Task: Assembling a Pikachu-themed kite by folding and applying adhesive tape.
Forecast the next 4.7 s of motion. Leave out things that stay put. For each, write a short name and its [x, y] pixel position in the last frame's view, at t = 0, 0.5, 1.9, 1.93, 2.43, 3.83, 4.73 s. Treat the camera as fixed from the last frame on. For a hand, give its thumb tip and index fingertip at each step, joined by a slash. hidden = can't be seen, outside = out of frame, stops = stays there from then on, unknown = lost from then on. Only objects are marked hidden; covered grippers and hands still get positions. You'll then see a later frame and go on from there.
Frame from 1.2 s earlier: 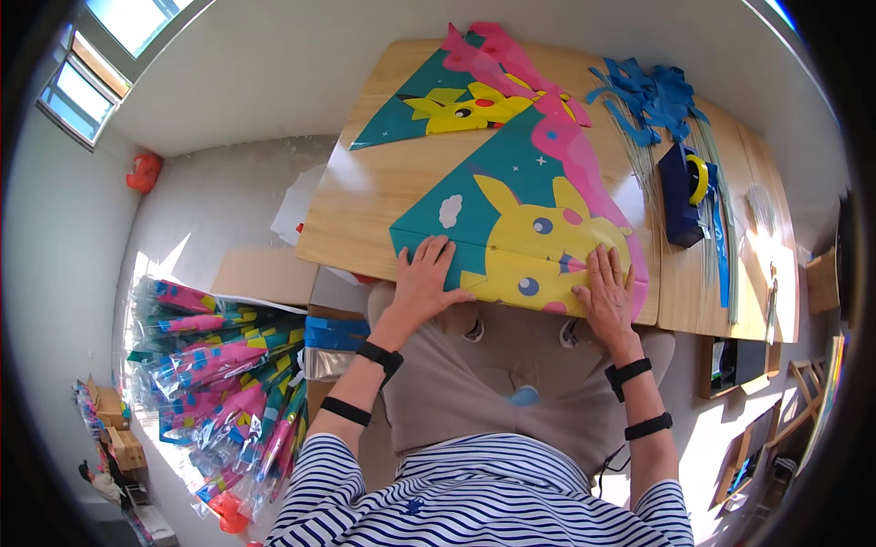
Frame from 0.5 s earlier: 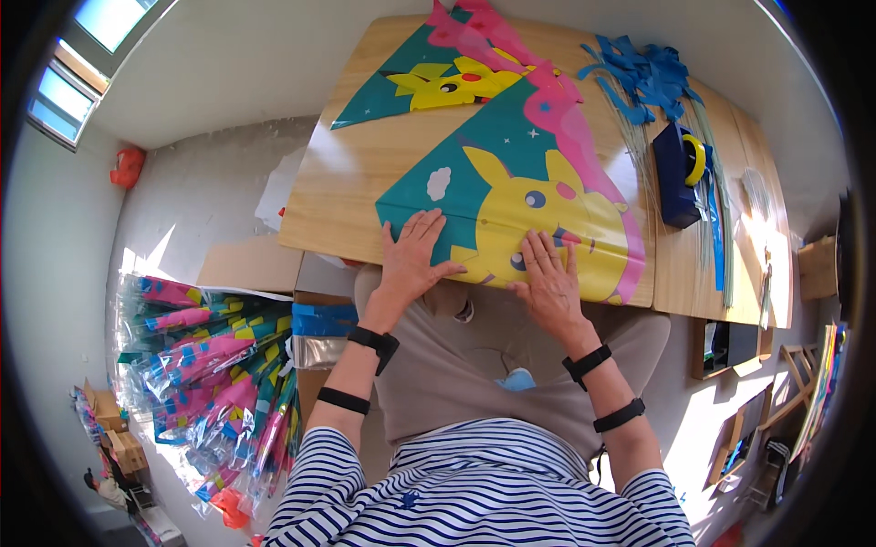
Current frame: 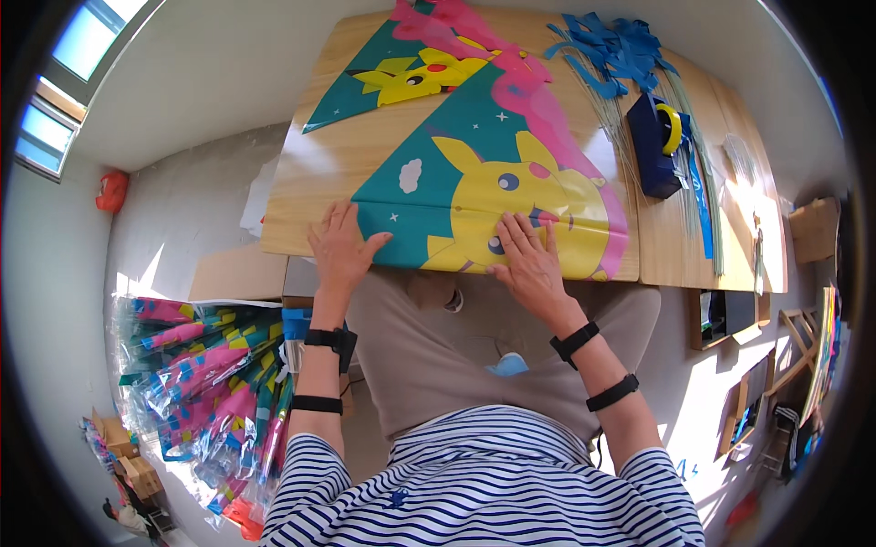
folded teal and pink Pikachu kite sheet: [408, 63] [408, 63] [408, 63] [408, 63] [404, 68] [669, 271] [544, 282]
left hand: [390, 241]/[357, 206] [441, 267]/[416, 221] [308, 131]/[307, 132] [309, 129]/[308, 131] [317, 108]/[313, 108] [543, 498]/[527, 499] [446, 236]/[440, 189]
right hand: [491, 268]/[502, 225] [535, 262]/[550, 221] [560, 285]/[579, 234] [560, 285]/[579, 234] [559, 285]/[578, 235] [658, 370]/[753, 378] [620, 220]/[624, 210]

